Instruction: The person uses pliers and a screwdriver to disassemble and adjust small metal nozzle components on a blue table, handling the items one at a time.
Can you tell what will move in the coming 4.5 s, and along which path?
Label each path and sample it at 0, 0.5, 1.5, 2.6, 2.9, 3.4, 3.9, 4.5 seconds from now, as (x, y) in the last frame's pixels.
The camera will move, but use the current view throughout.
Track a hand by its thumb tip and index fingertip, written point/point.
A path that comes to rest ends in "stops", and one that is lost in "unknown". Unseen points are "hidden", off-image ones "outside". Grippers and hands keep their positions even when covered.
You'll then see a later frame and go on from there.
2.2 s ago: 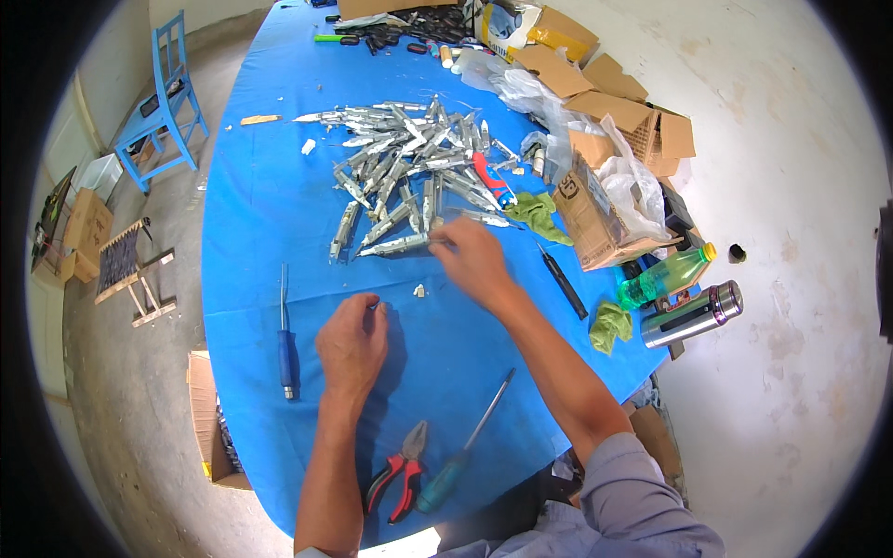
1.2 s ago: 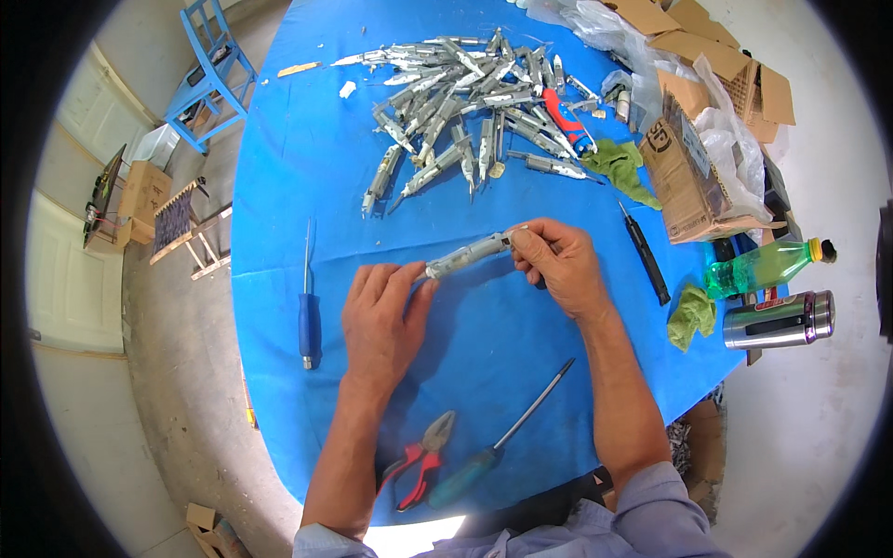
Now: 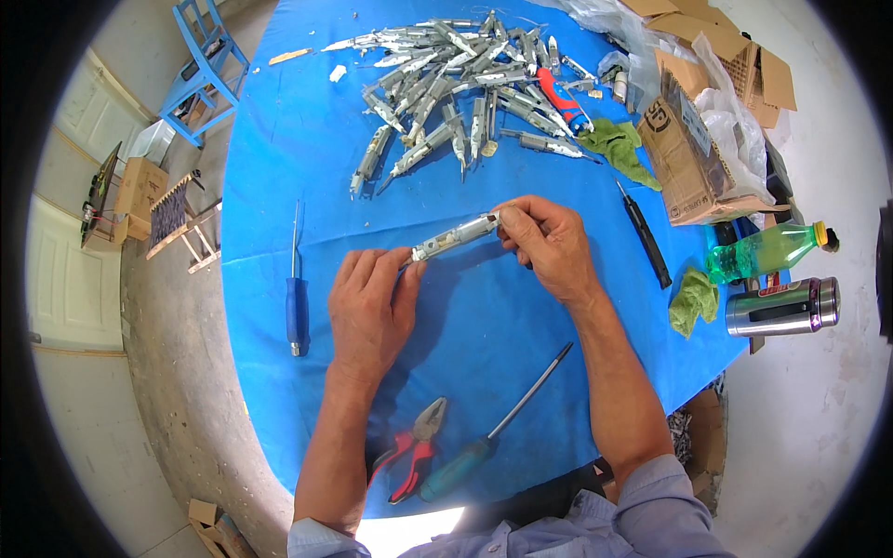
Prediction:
left hand: (412, 265)/(404, 255) (418, 266)/(408, 259) (422, 267)/(410, 265) (423, 271)/(412, 266) (424, 271)/(412, 264) (422, 271)/(410, 256) (428, 282)/(417, 260) (427, 281)/(418, 267)
right hand: (503, 213)/(493, 220) (505, 208)/(493, 219) (505, 203)/(494, 224) (509, 206)/(492, 218) (509, 209)/(491, 217) (505, 211)/(489, 216) (499, 218)/(489, 221) (502, 219)/(484, 199)

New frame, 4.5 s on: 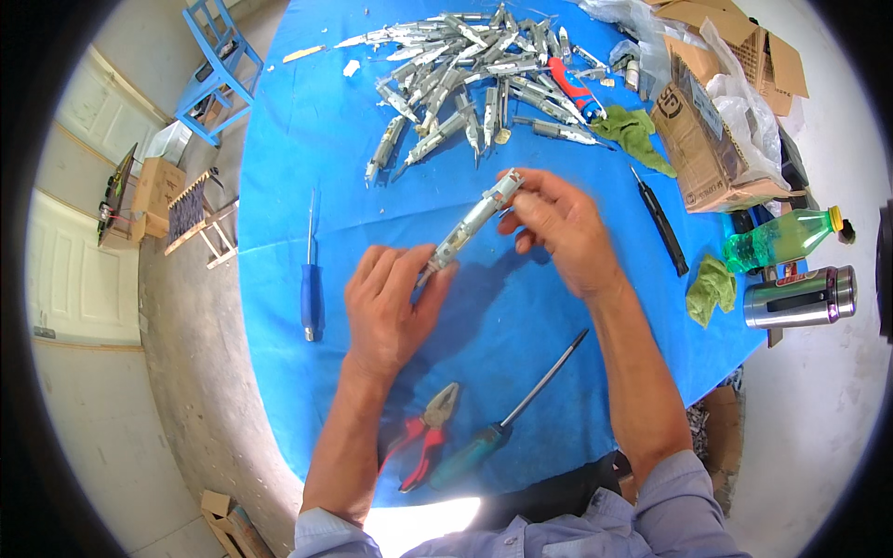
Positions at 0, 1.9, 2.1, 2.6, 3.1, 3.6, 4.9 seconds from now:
silver metal nozzle component: (472, 223) (629, 379) (603, 434) (582, 451) (579, 453) (578, 447) (578, 443)
teal-handled screwdriver: (512, 416) (512, 416) (512, 416) (512, 416) (519, 448) (556, 533) (544, 524)
left hand: (441, 267)/(432, 252) (444, 285)/(429, 256) (451, 409)/(434, 384) (451, 440)/(443, 422) (449, 475)/(444, 456) (460, 551)/(481, 541) (447, 540)/(469, 534)
right hand: (514, 203)/(497, 184) (646, 380)/(608, 362) (617, 431)/(584, 427) (594, 443)/(570, 453) (581, 457)/(566, 462) (581, 459)/(569, 468) (582, 451)/(561, 461)

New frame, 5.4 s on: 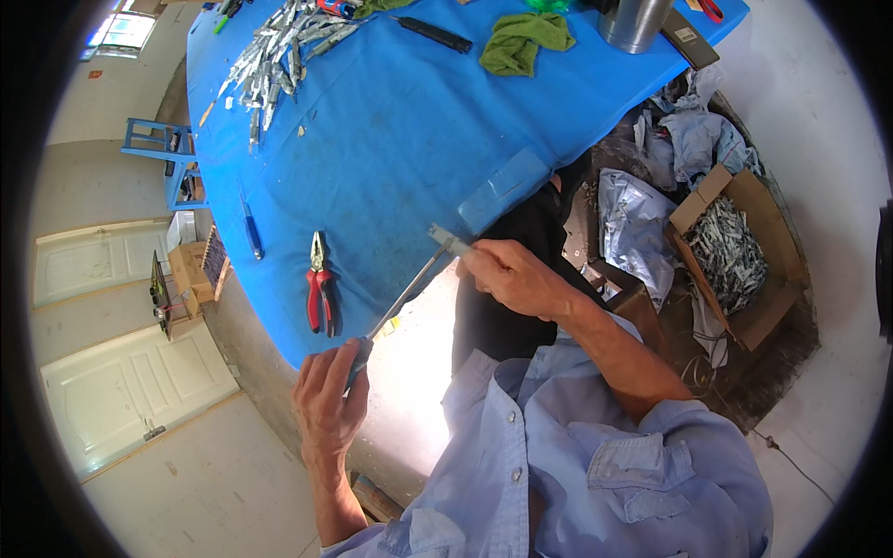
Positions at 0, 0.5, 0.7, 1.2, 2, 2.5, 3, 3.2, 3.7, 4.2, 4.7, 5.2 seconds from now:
silver metal nozzle component: (462, 250) (461, 250) (461, 249) (450, 290) (459, 258) (461, 260) (461, 258) stops
teal-handled screwdriver: (381, 324) (380, 324) (380, 326) (434, 307) (376, 339) (382, 341) (394, 341) (395, 339) (395, 327) (392, 331) (400, 331) (404, 327)
left hand: (356, 365)/(354, 341) (354, 366)/(353, 340) (355, 368)/(356, 340) (403, 357)/(400, 329) (357, 382)/(350, 358) (365, 385)/(356, 361) (381, 392)/(372, 363) (386, 387)/(373, 360) (386, 369)/(375, 343) (385, 365)/(372, 346) (390, 372)/(386, 354) (396, 361)/(389, 346)
right hand: (469, 255)/(470, 280) (466, 252)/(470, 284) (468, 249)/(478, 279) (454, 293)/(467, 299) (462, 261)/(470, 290) (462, 267)/(473, 283) (459, 268)/(473, 276) (459, 264)/(470, 281) (458, 262)/(474, 289) stops

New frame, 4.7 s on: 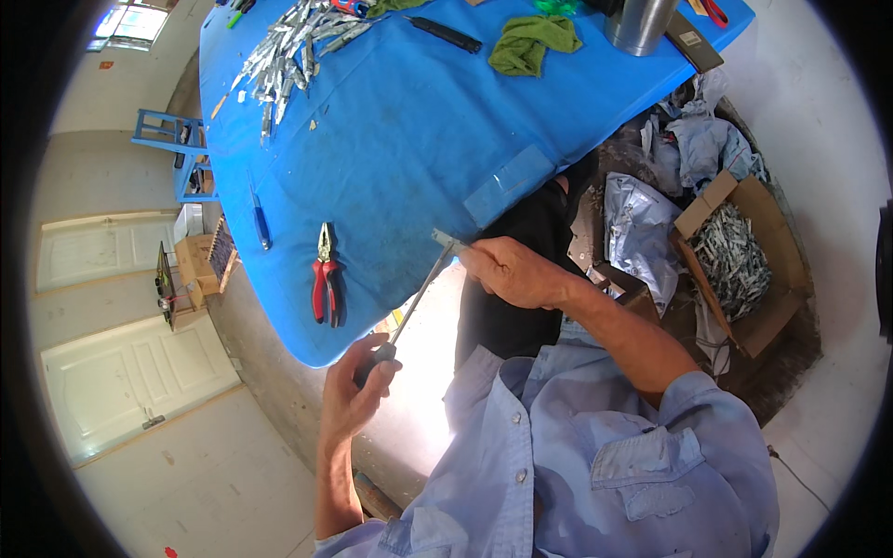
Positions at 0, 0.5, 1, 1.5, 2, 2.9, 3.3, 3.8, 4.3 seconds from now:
teal-handled screwdriver: (403, 322) (406, 320) (401, 316) (397, 322) (399, 326) (383, 325) (391, 329) stops
left hand: (392, 364)/(388, 346) (398, 354)/(391, 338) (390, 352)/(376, 329) (385, 364)/(377, 341) (387, 364)/(381, 346) (371, 361)/(360, 335) (379, 369)/(370, 349) (381, 367)/(374, 345) (387, 363)/(376, 346)
right hand: (461, 255)/(480, 282) (461, 255)/(481, 287) (456, 251)/(474, 277) (454, 251)/(472, 276) (455, 253)/(471, 273) (455, 260)/(476, 266) (454, 263)/(472, 265) (456, 267)/(470, 262) (460, 269)/(480, 263)

